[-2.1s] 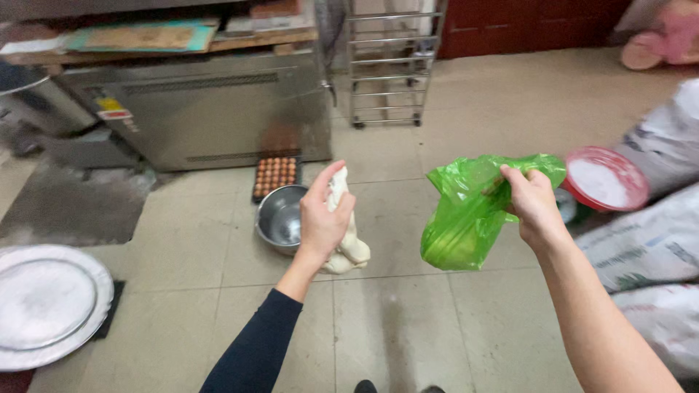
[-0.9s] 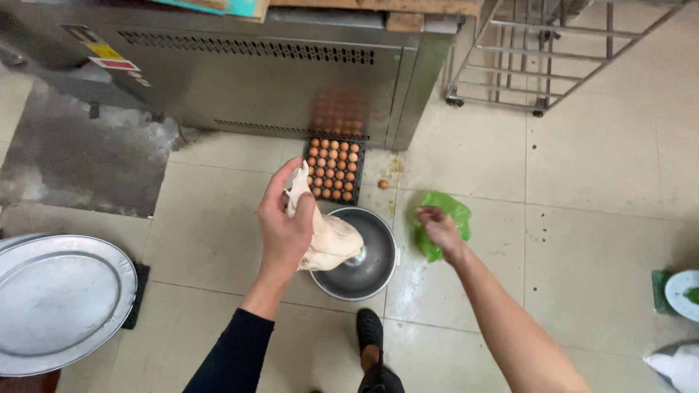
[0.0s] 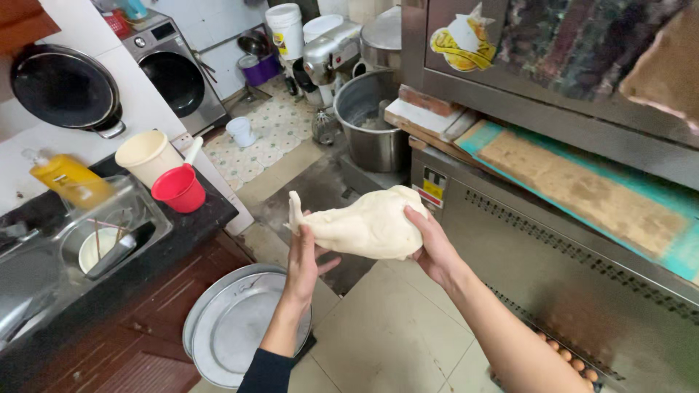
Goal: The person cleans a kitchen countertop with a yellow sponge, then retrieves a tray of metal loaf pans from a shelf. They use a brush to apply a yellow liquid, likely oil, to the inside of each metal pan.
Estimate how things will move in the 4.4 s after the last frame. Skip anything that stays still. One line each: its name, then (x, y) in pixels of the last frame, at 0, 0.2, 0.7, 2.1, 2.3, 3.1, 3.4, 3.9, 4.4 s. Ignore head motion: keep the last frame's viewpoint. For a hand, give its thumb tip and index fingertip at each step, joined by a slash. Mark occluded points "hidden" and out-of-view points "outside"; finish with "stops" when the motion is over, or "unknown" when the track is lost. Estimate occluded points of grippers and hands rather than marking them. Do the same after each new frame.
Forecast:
lump of white dough: (366, 224) (346, 174) (348, 77) hidden hidden hidden hidden hidden hidden
left hand: (304, 227)/(307, 214) (314, 165)/(304, 164) (344, 52)/(330, 56) (565, 180)/(568, 183) (660, 312)/(684, 321) outside unknown
right hand: (406, 207)/(398, 199) (384, 159)/(376, 157) (389, 90)/(390, 101) (571, 228)/(549, 244) outside outside outside unknown

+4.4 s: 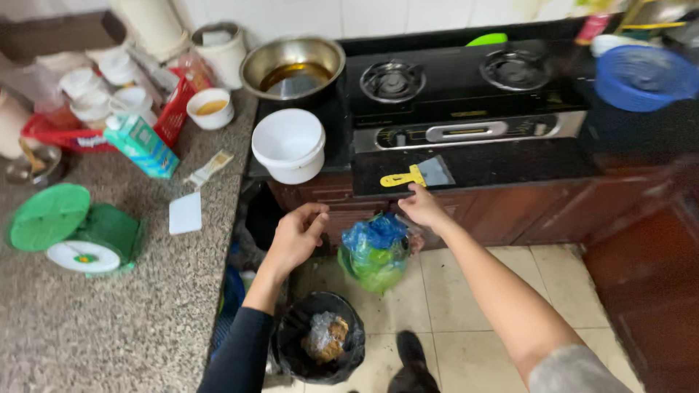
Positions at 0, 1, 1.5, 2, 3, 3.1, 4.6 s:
yellow-handled metal scraper: (417, 176) (196, 254) outside outside outside outside outside
green kitchen scale: (81, 233) (81, 233) (81, 233) (68, 213) (132, 149) stops
left hand: (325, 215)/(325, 210) (237, 272)/(197, 256) outside outside outside outside outside
right hand: (399, 200)/(409, 184) (178, 257)/(190, 241) (17, 311)/(37, 294) (59, 208)/(68, 181) outside outside outside

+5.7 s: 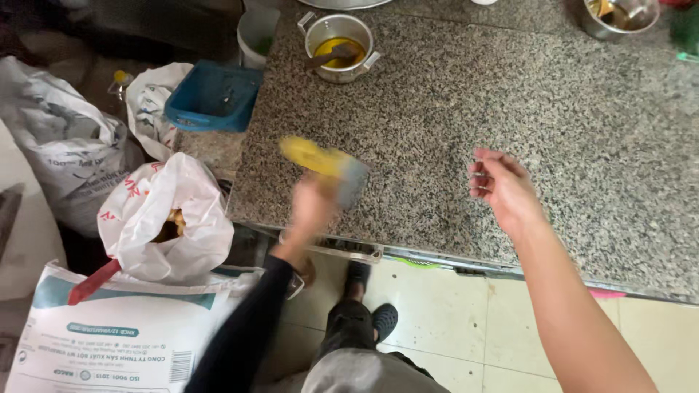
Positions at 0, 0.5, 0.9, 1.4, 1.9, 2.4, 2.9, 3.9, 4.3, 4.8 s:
yellow-handled metal scraper: (330, 166) (422, 201) (287, 121) (380, 146) (397, 131) (439, 148) (451, 148) (511, 148) (405, 76) (598, 274)
left hand: (331, 187)/(331, 184) (404, 217)/(400, 216) (293, 132)/(297, 129) (383, 169)/(376, 168) (401, 154)/(391, 151) (441, 171)/(433, 169) (451, 170)/(442, 166) (508, 170)/(502, 163) (416, 90)/(409, 81) (581, 281)/(572, 275)
right hand: (487, 160)/(476, 157) (517, 149)/(505, 170) (505, 155)/(491, 163) (527, 153)/(513, 158) (567, 196)/(555, 195) (619, 211)/(588, 212) (616, 221)/(597, 220) (678, 229)/(656, 226) (617, 204)/(601, 202) outside

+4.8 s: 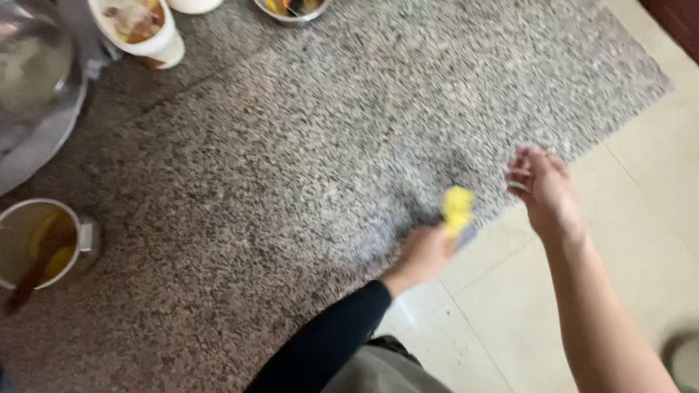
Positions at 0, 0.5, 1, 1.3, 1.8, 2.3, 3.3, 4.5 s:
yellow-handled metal scraper: (459, 215) (91, 144) (470, 185) (379, 134) (115, 101) (456, 149) (374, 90) (237, 65)
left hand: (451, 233)/(442, 230) (118, 143)/(98, 139) (455, 200)/(446, 205) (380, 156)/(375, 147) (141, 106)/(131, 98) (446, 173)/(440, 178) (379, 115)/(374, 104) (255, 70)/(244, 63)
right hand: (530, 152)/(517, 155) (414, 162)/(405, 163) (548, 146)/(537, 145) (518, 154)/(506, 154) (394, 171)/(393, 149) (574, 182)/(567, 175) (539, 200)/(540, 192) (451, 172)/(449, 153)

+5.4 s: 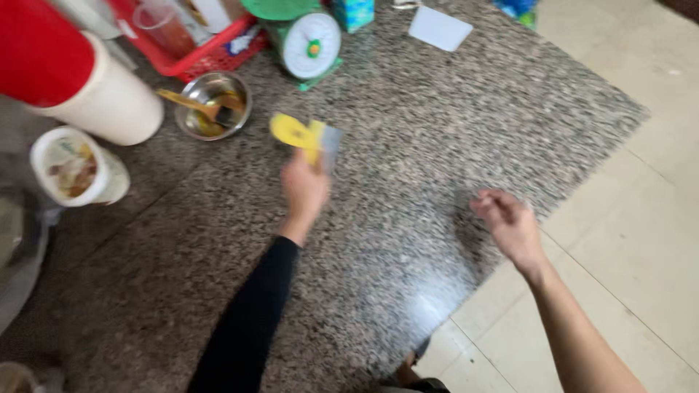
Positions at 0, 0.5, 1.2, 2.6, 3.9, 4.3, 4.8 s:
yellow-handled metal scraper: (310, 139) (232, 130) (398, 148) (374, 110) (392, 97) (308, 77) (632, 185)
left hand: (323, 163)/(315, 153) (246, 141)/(237, 135) (401, 174)/(395, 171) (381, 130)/(372, 117) (404, 111)/(394, 97) (322, 89)/(311, 82) (601, 191)/(595, 191)
right hand: (487, 202)/(481, 194) (439, 198)/(432, 187) (523, 206)/(517, 199) (521, 195)/(525, 184) (529, 187)/(528, 169) (511, 194)/(507, 173) outside/(692, 162)

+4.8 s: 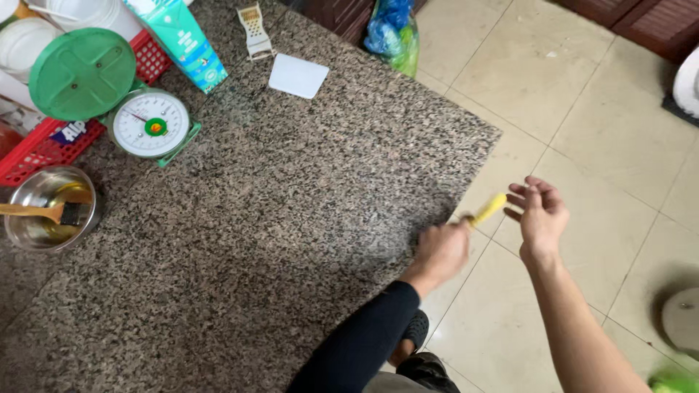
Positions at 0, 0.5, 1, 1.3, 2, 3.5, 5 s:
yellow-handled metal scraper: (481, 215) (192, 199) (502, 164) (329, 246) (409, 190) (318, 191) (294, 185)
left hand: (458, 225)/(455, 224) (218, 197)/(210, 190) (496, 180)/(487, 182) (348, 246)/(345, 245) (430, 187)/(432, 189) (336, 183)/(341, 189) (299, 169)/(291, 178)
right hand: (530, 188)/(524, 182) (503, 164)/(491, 162) (548, 118)/(534, 118) (499, 102)/(485, 106) (454, 56)/(443, 63) (397, 21)/(388, 29) (315, 81)/(308, 29)

